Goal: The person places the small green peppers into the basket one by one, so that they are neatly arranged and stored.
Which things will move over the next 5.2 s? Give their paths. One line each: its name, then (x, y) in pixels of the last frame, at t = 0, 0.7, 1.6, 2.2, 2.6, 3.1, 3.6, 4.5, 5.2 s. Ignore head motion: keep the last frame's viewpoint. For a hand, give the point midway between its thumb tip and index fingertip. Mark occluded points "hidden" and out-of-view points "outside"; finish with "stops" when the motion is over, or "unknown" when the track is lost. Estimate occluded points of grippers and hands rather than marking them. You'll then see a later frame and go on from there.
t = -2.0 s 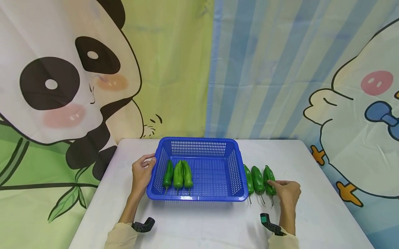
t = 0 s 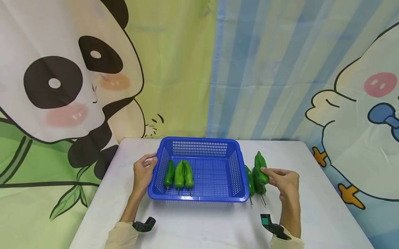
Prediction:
small green pepper: (261, 168) (251, 164) (242, 163) (234, 163) (228, 162) (222, 163) (214, 164) (203, 168) (199, 169)
right hand: (265, 170) (254, 166) (245, 166) (237, 165) (231, 165) (224, 166) (215, 167) (203, 170) (199, 171)

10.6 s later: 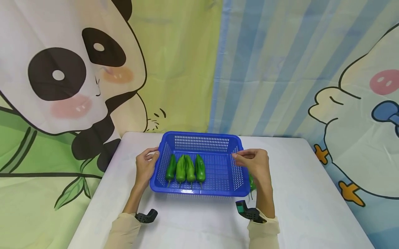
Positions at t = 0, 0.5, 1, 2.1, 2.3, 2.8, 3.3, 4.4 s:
right hand: (235, 155) (251, 159) (264, 167) (263, 179) (262, 180) (262, 180) (261, 181) (264, 176)

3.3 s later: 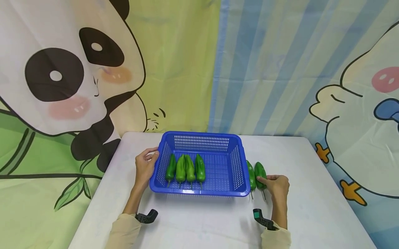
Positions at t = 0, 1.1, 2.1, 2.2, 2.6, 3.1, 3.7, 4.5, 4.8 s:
small green pepper: (261, 175) (263, 171) (264, 167) (263, 166) (261, 165) (257, 162) (253, 159) (245, 157) (239, 155)
right hand: (262, 180) (264, 175) (264, 171) (264, 170) (263, 169) (259, 166) (255, 164) (246, 161) (241, 159)

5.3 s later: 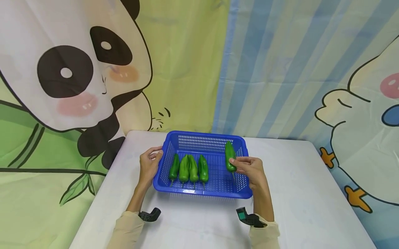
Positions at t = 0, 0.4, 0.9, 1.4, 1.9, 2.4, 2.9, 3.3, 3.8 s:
small green pepper: (231, 156) (223, 158) (216, 164) (214, 167) (212, 167) stops
right hand: (232, 160) (224, 162) (217, 168) (214, 167) (213, 168) (213, 167) (213, 168) (214, 167) (222, 165)

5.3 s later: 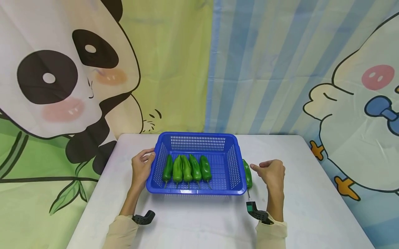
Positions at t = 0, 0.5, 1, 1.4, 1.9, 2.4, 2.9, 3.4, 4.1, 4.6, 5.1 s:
small green pepper: (248, 174) (248, 174) (248, 174) (248, 174) (247, 174) (248, 173) (250, 170) (252, 167) (253, 163) (251, 160) (244, 158)
right hand: (255, 167) (254, 173) (251, 177) (249, 177) (248, 177) (249, 177) (252, 175) (255, 170) (256, 165) (254, 163) (246, 160)

